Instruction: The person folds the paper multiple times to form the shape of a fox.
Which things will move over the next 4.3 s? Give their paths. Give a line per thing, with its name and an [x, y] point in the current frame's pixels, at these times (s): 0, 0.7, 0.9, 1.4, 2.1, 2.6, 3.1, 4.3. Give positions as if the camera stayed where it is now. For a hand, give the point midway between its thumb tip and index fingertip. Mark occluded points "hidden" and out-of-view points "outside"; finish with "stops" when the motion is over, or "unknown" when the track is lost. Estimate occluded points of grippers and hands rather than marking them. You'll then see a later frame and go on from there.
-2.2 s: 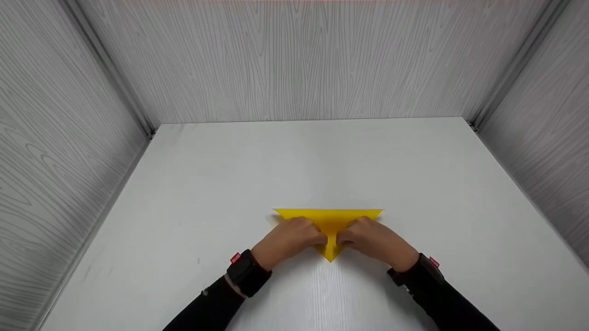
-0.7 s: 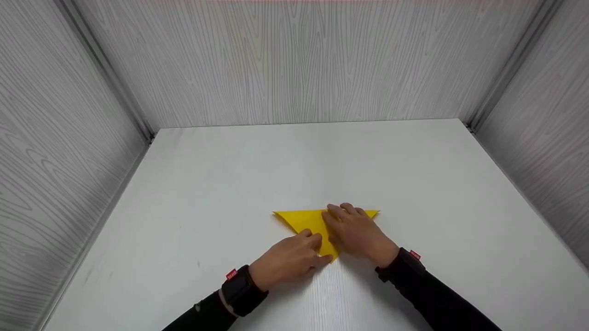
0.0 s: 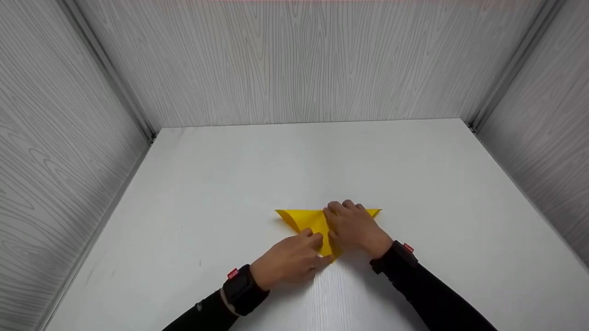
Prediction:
left hand: [323, 258] [319, 252] [320, 246] [315, 229] stops
right hand: [322, 216] [323, 216] [322, 217] [322, 217] [324, 217] [328, 216] [339, 215] [381, 214]

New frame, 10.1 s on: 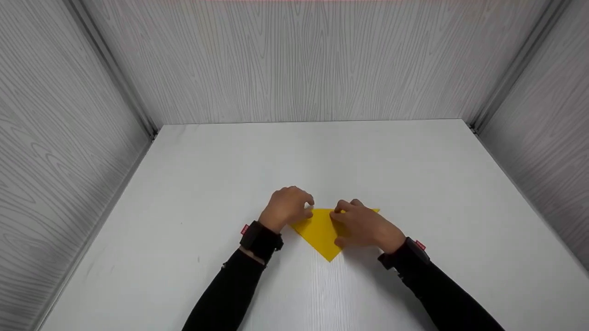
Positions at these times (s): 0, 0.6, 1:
yellow origami paper: [328, 227] [327, 227] [329, 213]
left hand: [308, 203] [310, 201] [313, 189]
right hand: [331, 226] [330, 226] [331, 189]

